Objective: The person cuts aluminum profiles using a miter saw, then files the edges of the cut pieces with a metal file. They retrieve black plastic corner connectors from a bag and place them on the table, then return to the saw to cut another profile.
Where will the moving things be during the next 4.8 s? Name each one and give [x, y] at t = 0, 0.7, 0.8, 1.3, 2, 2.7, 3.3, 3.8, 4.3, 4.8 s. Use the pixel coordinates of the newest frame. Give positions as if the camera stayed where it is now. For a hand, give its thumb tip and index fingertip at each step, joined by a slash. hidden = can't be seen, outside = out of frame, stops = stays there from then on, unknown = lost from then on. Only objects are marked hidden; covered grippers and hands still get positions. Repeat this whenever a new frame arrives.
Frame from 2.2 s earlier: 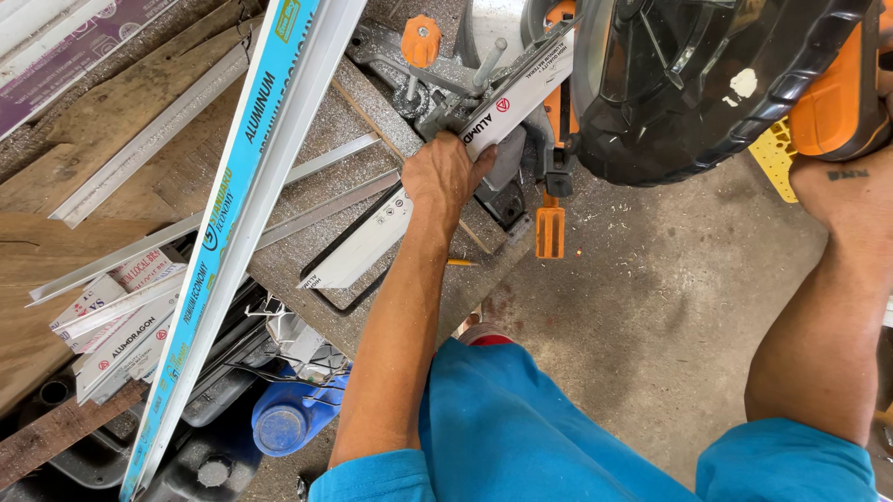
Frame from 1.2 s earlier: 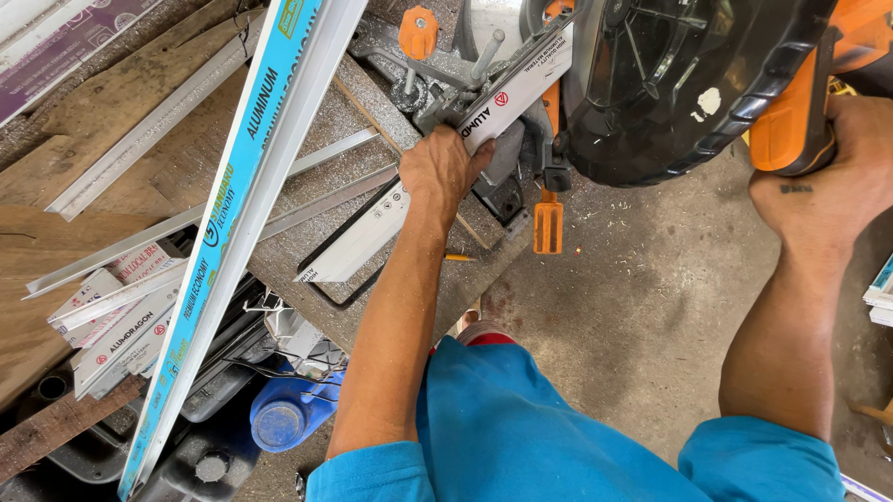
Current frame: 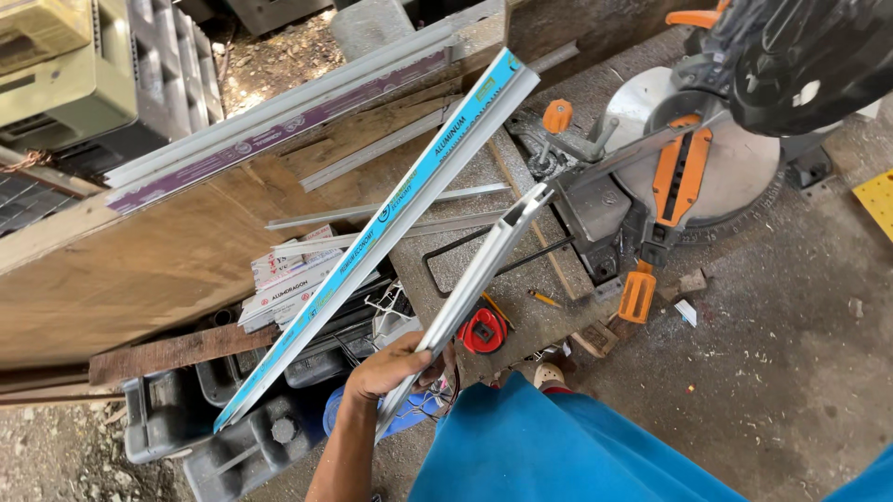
white Alumdragon mitered aluminum profile: [463, 300] [499, 322] [518, 332] [661, 422] outside outside outside outside hidden hidden
left hand: [430, 358]/[448, 361] [462, 384]/[479, 354] [476, 393]/[492, 363] [591, 466]/[585, 432] outside outside outside unknown
right hand: [799, 137]/[821, 96] [662, 282]/[704, 212] [608, 329]/[651, 250] [751, 454]/[831, 400] outside outside outside outside outside unknown

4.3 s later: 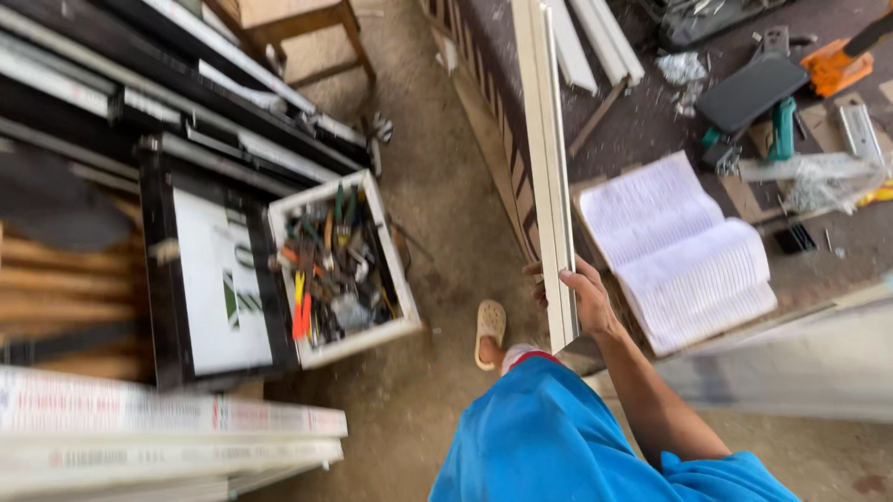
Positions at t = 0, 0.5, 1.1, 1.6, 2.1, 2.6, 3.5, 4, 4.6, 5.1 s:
white Alumdragon mitered aluminum profile: [546, 174] [578, 69] outside outside outside outside outside outside outside outside
metal file with black and yellow handle: [593, 123] [593, 123] [593, 123] [593, 123] [592, 123] outside outside outside outside outside
right hand: [565, 277]/[542, 257] [560, 153]/[569, 122] [528, 57]/[541, 39] [612, 21]/[617, 24] [596, 113]/[612, 114] outside outside outside outside outside

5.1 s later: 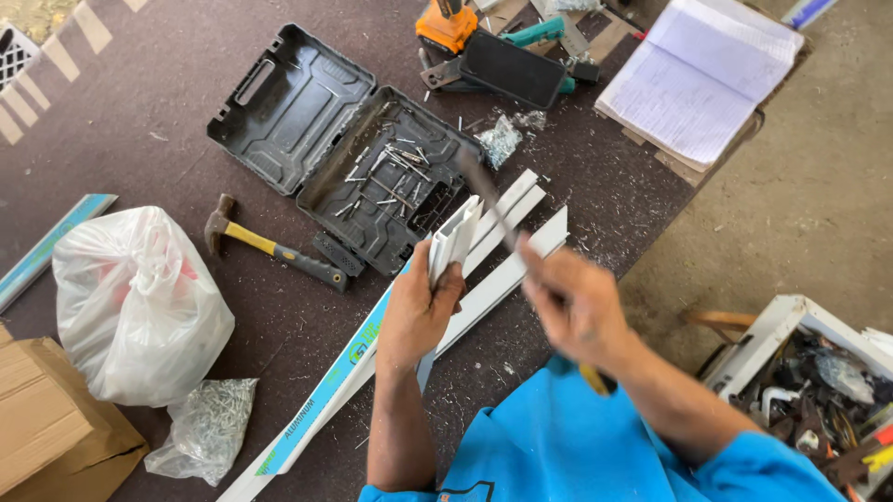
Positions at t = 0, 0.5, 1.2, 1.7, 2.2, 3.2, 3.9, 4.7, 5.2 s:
white Alumdragon mitered aluminum profile: [444, 272] [425, 332] [360, 366] [346, 360] [390, 377] [434, 394] [356, 325] [279, 357] [332, 404]
metal file with black and yellow handle: [536, 272] [540, 299] [541, 279] [528, 249] [559, 262] [593, 297] [549, 308] [535, 300] [488, 324]
left hand: [465, 267]/[454, 250] [470, 276]/[457, 245] [452, 289]/[433, 237] [443, 298]/[452, 242] [468, 329]/[475, 274] [537, 342]/[535, 311] [387, 375]/[331, 395] [290, 334]/[280, 306] [397, 334]/[374, 291]
right hand: [524, 277]/[518, 242] [532, 291]/[517, 248] [536, 289]/[522, 248] [524, 265]/[510, 226] [549, 270]/[541, 232] [569, 327]/[564, 263] [538, 323]/[527, 283] [533, 305]/[514, 274] [490, 336]/[458, 313]

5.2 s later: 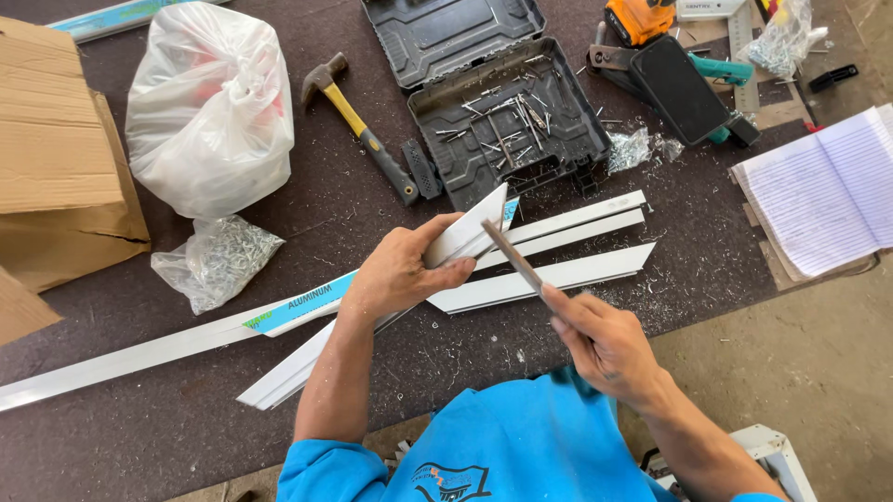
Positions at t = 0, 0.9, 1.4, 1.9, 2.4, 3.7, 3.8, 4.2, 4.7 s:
white Alumdragon mitered aluminum profile: [380, 300] [430, 298] [467, 313] [464, 316] [493, 271] [393, 303] [403, 300] [483, 255] [494, 241]
metal file with black and yellow handle: [558, 307] [593, 288] [589, 258] [653, 252] [620, 171] [605, 284] [597, 304] [593, 287] [606, 264]
left hand: [476, 270]/[467, 220] [514, 293]/[501, 229] [527, 309]/[532, 258] [548, 321]/[558, 258] [574, 271]/[571, 223] [521, 269]/[515, 211] [526, 277]/[522, 219] [525, 236]/[530, 196] [511, 235]/[533, 226]
right hand: [554, 318]/[543, 282] [588, 291]/[596, 251] [586, 272]/[597, 232] [651, 248]/[669, 214] [606, 202]/[622, 177] [594, 286]/[597, 247] [592, 292]/[597, 252] [588, 292]/[594, 251] [600, 272]/[607, 232]

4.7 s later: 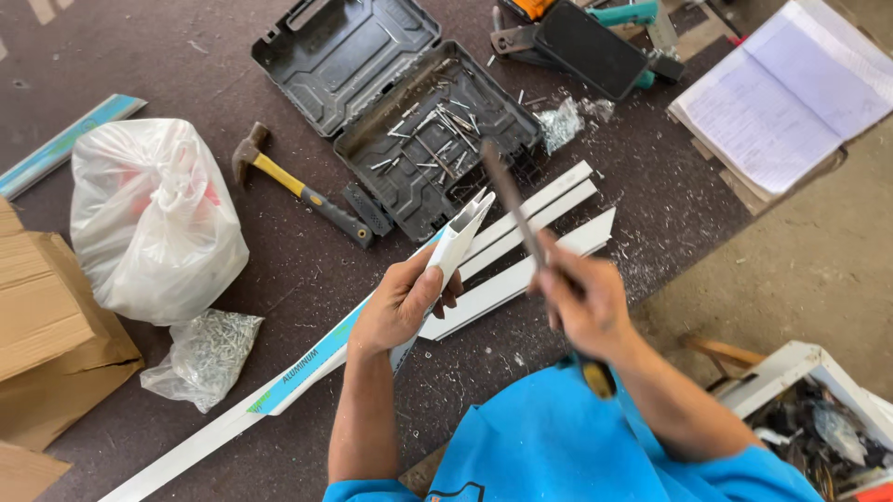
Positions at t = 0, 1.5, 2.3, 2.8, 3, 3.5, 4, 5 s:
white Alumdragon mitered aluminum profile: [430, 279] [436, 304] [451, 325] [430, 328] [419, 360] [469, 370] [482, 369] [366, 307]
metal file with black and yellow handle: [544, 265] [554, 287] [647, 235] [676, 233] [695, 236] [670, 263] [637, 255] [695, 275]
short white mitered aluminum profile: [513, 280] [513, 280] [513, 280] [513, 280] [513, 280] [513, 280] [499, 293] [599, 202]
short mitered aluminum profile with blue label: [342, 332] [342, 332] [342, 332] [342, 332] [342, 332] [342, 332] [342, 332] [361, 253]
left hand: [441, 271]/[466, 249] [436, 283]/[477, 282] [480, 321]/[496, 284] [455, 320]/[470, 302] [519, 326]/[509, 286] [570, 274]/[554, 242] [563, 272]/[568, 244] [402, 314]/[377, 272]
right hand: [542, 274]/[535, 235] [543, 301]/[549, 253] [652, 242]/[608, 244] [672, 242]/[641, 228] [686, 234]/[685, 207] [665, 265]/[675, 236] [611, 257]/[630, 231] [722, 228]/[712, 233]

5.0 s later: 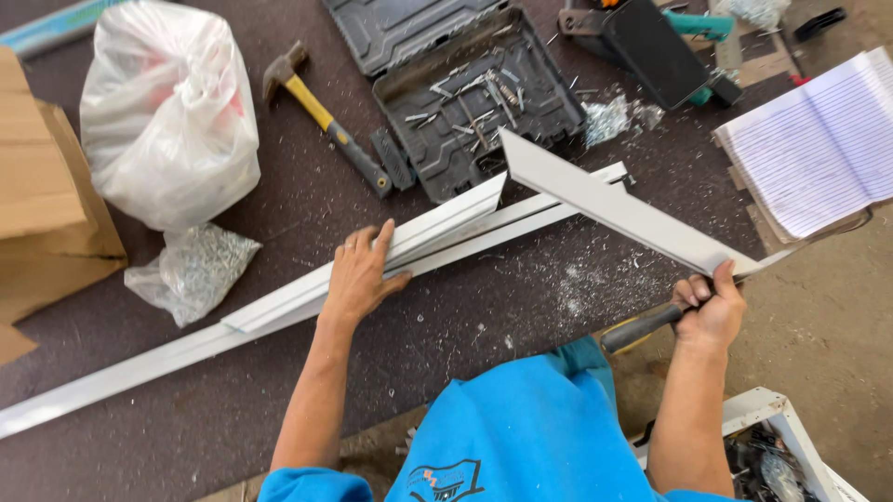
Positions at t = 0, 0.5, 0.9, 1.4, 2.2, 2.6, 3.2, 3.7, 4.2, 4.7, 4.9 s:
white Alumdragon mitered aluminum profile: [370, 255] [401, 156] [432, 99] [441, 99] stops
metal file with black and yellow handle: [698, 300] [719, 279] [677, 296] [605, 281] [673, 225] [703, 236] [686, 237] [699, 256] [699, 216] [680, 270] [669, 227]
short white mitered aluminum profile: [621, 209] [632, 203] [598, 240] [505, 208] [603, 269] [594, 299] [557, 260] [593, 259] [620, 272] [707, 203] [696, 213]
short mitered aluminum profile with blue label: [392, 191] [395, 165] [426, 112] [435, 112] stops
left hand: [403, 271]/[388, 222] [441, 165]/[431, 112] [470, 119]/[465, 60] [526, 255]/[515, 205] [665, 218]/[646, 159] [666, 216]/[620, 177] [632, 179]/[587, 112] [636, 199]/[603, 117] [641, 222]/[617, 147] [625, 169]/[625, 136] [622, 176]/[628, 148]
right hand: [736, 260]/[725, 262] [736, 252]/[729, 256] [703, 256]/[702, 262] [626, 229]/[625, 238] [664, 189]/[672, 185] [690, 231]/[693, 191] [670, 236]/[676, 197] [687, 244]/[700, 206] [684, 215]/[698, 172] [668, 269]/[684, 226] [660, 214]/[671, 173]

